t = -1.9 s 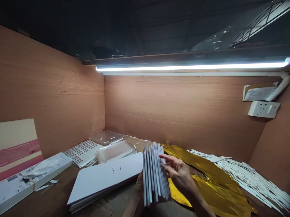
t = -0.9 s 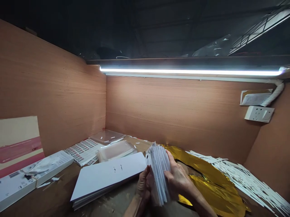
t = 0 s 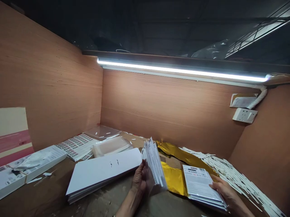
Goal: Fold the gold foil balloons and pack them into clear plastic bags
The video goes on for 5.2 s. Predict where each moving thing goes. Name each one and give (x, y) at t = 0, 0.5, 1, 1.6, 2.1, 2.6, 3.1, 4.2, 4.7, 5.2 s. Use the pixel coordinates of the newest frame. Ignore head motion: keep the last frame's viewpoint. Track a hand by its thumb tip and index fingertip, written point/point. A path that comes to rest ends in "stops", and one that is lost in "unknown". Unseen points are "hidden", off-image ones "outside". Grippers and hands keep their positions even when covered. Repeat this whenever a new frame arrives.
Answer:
stack of packaged foil balloons: (154, 166) (154, 167) (154, 169) (154, 173) (154, 170) (157, 168) (157, 154) (171, 180) (162, 187) (162, 189)
smaller stack of balloon packets: (203, 187) (203, 185) (203, 185) (203, 185) (203, 185) (203, 185) (203, 185) (207, 188) (206, 184) (205, 181)
gold zero balloon packet: hidden hidden (168, 150) (182, 183) stops
right hand: (211, 181)/(208, 173) (159, 171)/(157, 163) (178, 164)/(173, 160) (156, 159)/(150, 164) (162, 154)/(153, 156) (162, 157)/(157, 162) (163, 165)/(160, 156) (209, 179)/(219, 181) unknown

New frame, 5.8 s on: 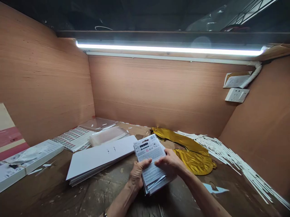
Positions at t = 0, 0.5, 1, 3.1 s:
stack of packaged foil balloons: (152, 163) (143, 156) (146, 157) (159, 178)
left hand: (151, 158)/(151, 153) (141, 153)/(139, 149) (144, 153)/(142, 148) (154, 197)/(146, 165)
right hand: (158, 160)/(157, 156) (166, 157)/(169, 151) unknown

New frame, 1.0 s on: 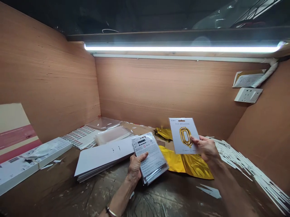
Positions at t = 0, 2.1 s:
stack of packaged foil balloons: (150, 158) (164, 179)
left hand: (148, 153)/(146, 149) (159, 199)/(151, 165)

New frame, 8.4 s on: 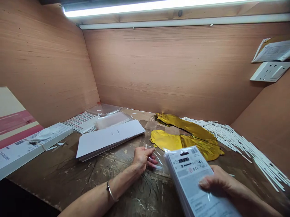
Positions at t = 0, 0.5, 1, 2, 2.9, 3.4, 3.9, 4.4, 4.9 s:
stack of packaged foil balloons: (197, 184) (190, 187) (193, 188) (202, 183) (186, 187) (186, 186) (180, 183) (179, 183) (176, 185)
clear plastic bag: (156, 154) (153, 158) (150, 156) (149, 142) (136, 150) (137, 151) (134, 155) (131, 157) (133, 176)
left hand: (155, 147)/(153, 151) (149, 163)/(145, 161) (159, 172)/(156, 166) (160, 157)/(160, 160) (166, 156)/(164, 154) (165, 151)/(165, 152) (163, 145)/(164, 149) (160, 144)/(159, 148) (169, 147)/(168, 153)
right hand: (202, 186)/(188, 176) (191, 179)/(187, 172) (197, 182)/(190, 175) (204, 178)/(195, 171) (192, 187)/(181, 174) (192, 187)/(180, 175) (189, 188)/(179, 174) (188, 190)/(177, 173) (182, 187)/(169, 166)

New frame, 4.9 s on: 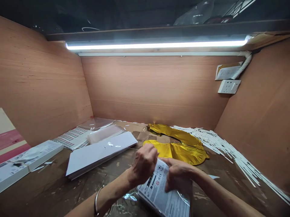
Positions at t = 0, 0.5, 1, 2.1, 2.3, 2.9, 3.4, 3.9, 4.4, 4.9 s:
stack of packaged foil balloons: (165, 190) (170, 188) (187, 195) (166, 199) (168, 199) (167, 189) (163, 185) (159, 168) (163, 164) (166, 162)
clear plastic bag: (125, 184) (125, 178) (133, 170) (137, 187) (136, 187) (141, 145) (146, 133) (148, 120) (150, 116) (157, 118)
left hand: (156, 153)/(156, 159) (149, 168)/(145, 160) (156, 178)/(158, 176) (155, 170)/(153, 176) (152, 171)/(154, 175) (146, 174)/(136, 161) (142, 161)/(142, 160) (139, 144)/(139, 144) (141, 153)/(141, 146) (146, 146)/(143, 147)
right hand: (170, 190)/(159, 172) (177, 191)/(161, 172) (193, 197)/(175, 175) (175, 209)/(157, 169) (177, 207)/(157, 175) (180, 197)/(159, 171) (171, 188)/(159, 167) (162, 166)/(160, 152) (165, 161)/(163, 149) (169, 160)/(169, 148)

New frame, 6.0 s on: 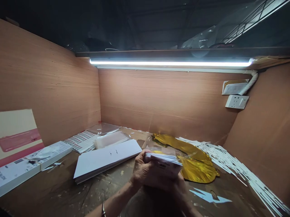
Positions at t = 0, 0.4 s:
clear plastic bag: (165, 142) (163, 149)
left hand: (158, 162)/(154, 156) (154, 177)/(155, 165)
right hand: (164, 175)/(165, 166) (172, 173)/(168, 162)

